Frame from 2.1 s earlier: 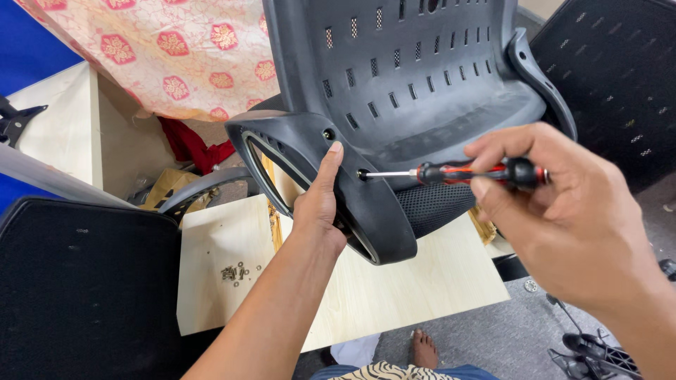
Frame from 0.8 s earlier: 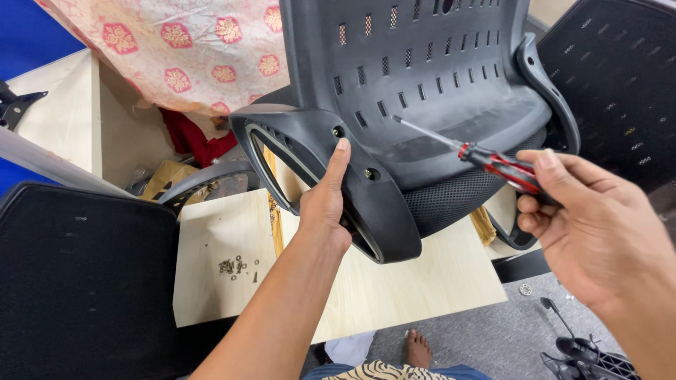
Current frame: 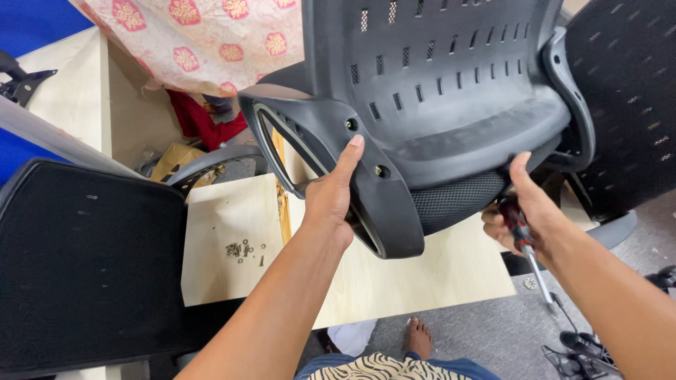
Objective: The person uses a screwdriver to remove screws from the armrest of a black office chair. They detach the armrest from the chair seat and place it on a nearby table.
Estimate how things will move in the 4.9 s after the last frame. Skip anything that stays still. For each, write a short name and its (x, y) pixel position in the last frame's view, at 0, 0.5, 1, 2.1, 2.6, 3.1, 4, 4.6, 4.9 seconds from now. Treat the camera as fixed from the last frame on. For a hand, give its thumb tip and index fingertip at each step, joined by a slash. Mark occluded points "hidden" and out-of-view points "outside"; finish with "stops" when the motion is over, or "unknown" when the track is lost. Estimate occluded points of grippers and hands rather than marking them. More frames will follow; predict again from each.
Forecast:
red and black screwdriver: (522, 239) (512, 218) (505, 225) (519, 189) (504, 189) (490, 176) (466, 192) (468, 197) (471, 205)
black office chair with slotted back: (423, 97) (429, 101) (427, 101) (464, 96) (474, 100) (480, 106) (482, 112) (486, 114) (490, 120)
left hand: (358, 140)/(366, 165) (376, 148)/(358, 178) (351, 103)/(316, 140) (383, 97)/(344, 125) (392, 94)/(355, 121) (399, 100)/(354, 123) (406, 100)/(368, 129) (409, 104)/(365, 135) (413, 108)/(375, 135)
right hand: (524, 154)/(499, 201) (509, 147)/(485, 187) (504, 155)/(488, 197) (556, 184)/(555, 195) (551, 184)/(533, 195) (519, 178)/(511, 167) (478, 184)/(452, 206) (482, 180)/(460, 203) (467, 183)/(440, 190)

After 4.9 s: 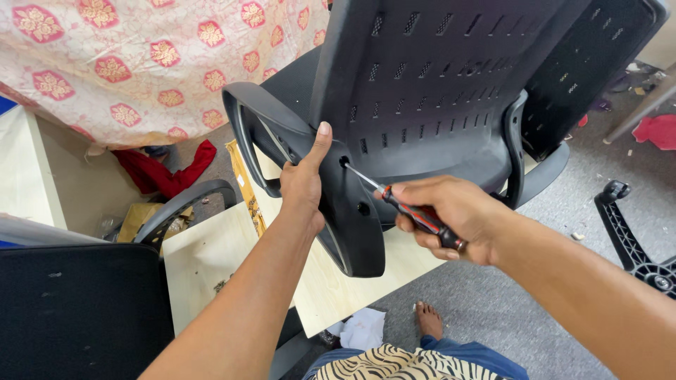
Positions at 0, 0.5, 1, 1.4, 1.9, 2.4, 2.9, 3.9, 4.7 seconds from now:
red and black screwdriver: (406, 206) (395, 191) (414, 220) (405, 214) (406, 226) (412, 213) (409, 206) (408, 196) (414, 198)
black office chair with slotted back: (408, 116) (414, 117) (428, 108) (423, 114) (424, 124) (428, 127) (421, 124) (425, 122) (428, 122)
left hand: (326, 128)/(312, 157) (348, 154)/(327, 153) (361, 143)/(337, 144) (366, 161)/(317, 151) (366, 163)/(325, 151) (363, 171)/(331, 150) (351, 153)/(328, 152) stops
right hand: (393, 186)/(374, 199) (404, 203)/(407, 183) (414, 194)/(394, 219) (406, 196)/(403, 230) (424, 218)/(384, 239) (438, 205)/(413, 239) (408, 221)/(420, 213) (420, 203)/(420, 210) (416, 212)/(419, 191)

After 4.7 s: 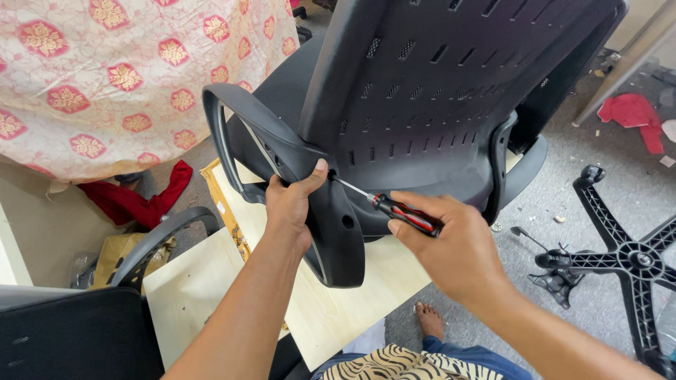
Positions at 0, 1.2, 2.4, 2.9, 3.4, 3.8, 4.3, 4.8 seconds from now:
red and black screwdriver: (391, 207) (383, 208) (372, 218) (374, 227) (375, 227) (387, 220) (372, 215) (369, 212)
left hand: (326, 163)/(305, 166) (328, 165)/(299, 168) (337, 167)/(298, 175) (337, 166)/(301, 172) (339, 163)/(304, 170) (341, 164)/(302, 172) (337, 164)/(299, 174) (335, 164)/(295, 173)
right hand: (394, 223)/(396, 199) (405, 209)/(400, 216) (383, 233)/(396, 254) (378, 220)/(350, 240) (389, 219)/(356, 234) (393, 208)/(385, 225) (379, 219)/(393, 219) (376, 214)/(383, 217)

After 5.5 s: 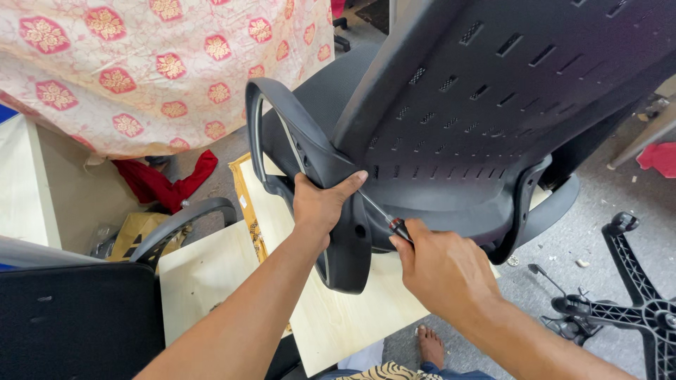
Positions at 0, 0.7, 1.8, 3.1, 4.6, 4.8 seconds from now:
red and black screwdriver: (398, 227) (394, 227) (391, 248) (395, 241) (384, 250) (386, 247)
left hand: (365, 175)/(321, 181) (366, 176)/(322, 181) (353, 187)/(321, 177) (353, 185)/(321, 178) (342, 177)/(328, 184) (345, 178)/(327, 183)
right hand: (400, 228)/(408, 233) (404, 227)/(407, 217) (390, 231)/(377, 252) (409, 226)/(381, 244) (398, 251)/(379, 274) (399, 242)/(371, 252)

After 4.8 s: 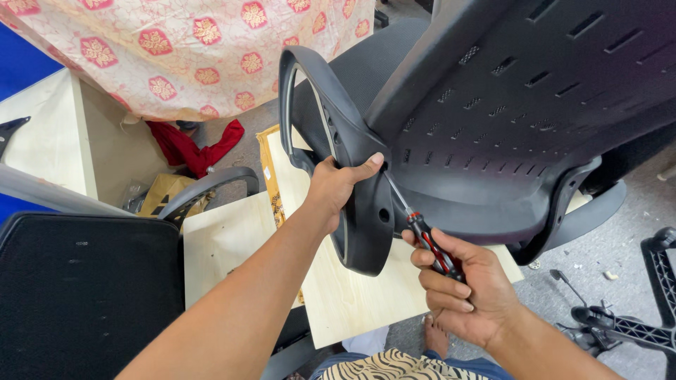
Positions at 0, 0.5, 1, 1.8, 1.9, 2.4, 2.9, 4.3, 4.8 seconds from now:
red and black screwdriver: (421, 231) (420, 212) (408, 222) (425, 217) (428, 216) (430, 225) (438, 208) (432, 207) (431, 226)
left hand: (381, 157)/(359, 163) (389, 160)/(352, 156) (384, 161)/(354, 155) (389, 158)/(354, 157) (391, 157)/(355, 157) (392, 162)/(357, 162) (398, 164)/(358, 163) (393, 154)/(353, 159) (396, 157)/(357, 162)
right hand: (435, 226)/(404, 234) (421, 232)/(430, 229) (421, 213)/(379, 218) (444, 211)/(407, 217) (437, 203)/(402, 217) (445, 217)/(417, 223) (443, 217)/(452, 223) (439, 221)/(446, 232) (438, 217)/(413, 233)

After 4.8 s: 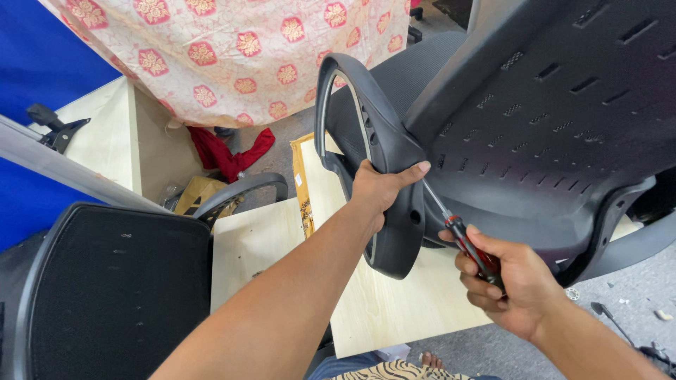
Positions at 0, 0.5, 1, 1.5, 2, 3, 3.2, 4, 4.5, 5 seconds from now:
left hand: (428, 165)/(388, 170) (429, 170)/(389, 169) (424, 170)/(390, 168) (412, 162)/(393, 164) (413, 164)/(391, 164) (413, 176)/(391, 163) (413, 174)/(389, 163) (414, 174)/(392, 163) (414, 167)/(398, 163) (413, 164)/(393, 164)
right hand: (469, 225)/(442, 241) (472, 222)/(440, 234) (450, 238)/(461, 247) (456, 236)/(457, 258) (449, 235)/(447, 250) (467, 234)/(445, 236) (466, 239)/(470, 238) (467, 246)/(453, 243) (479, 247)/(453, 247) (458, 243)/(440, 239)

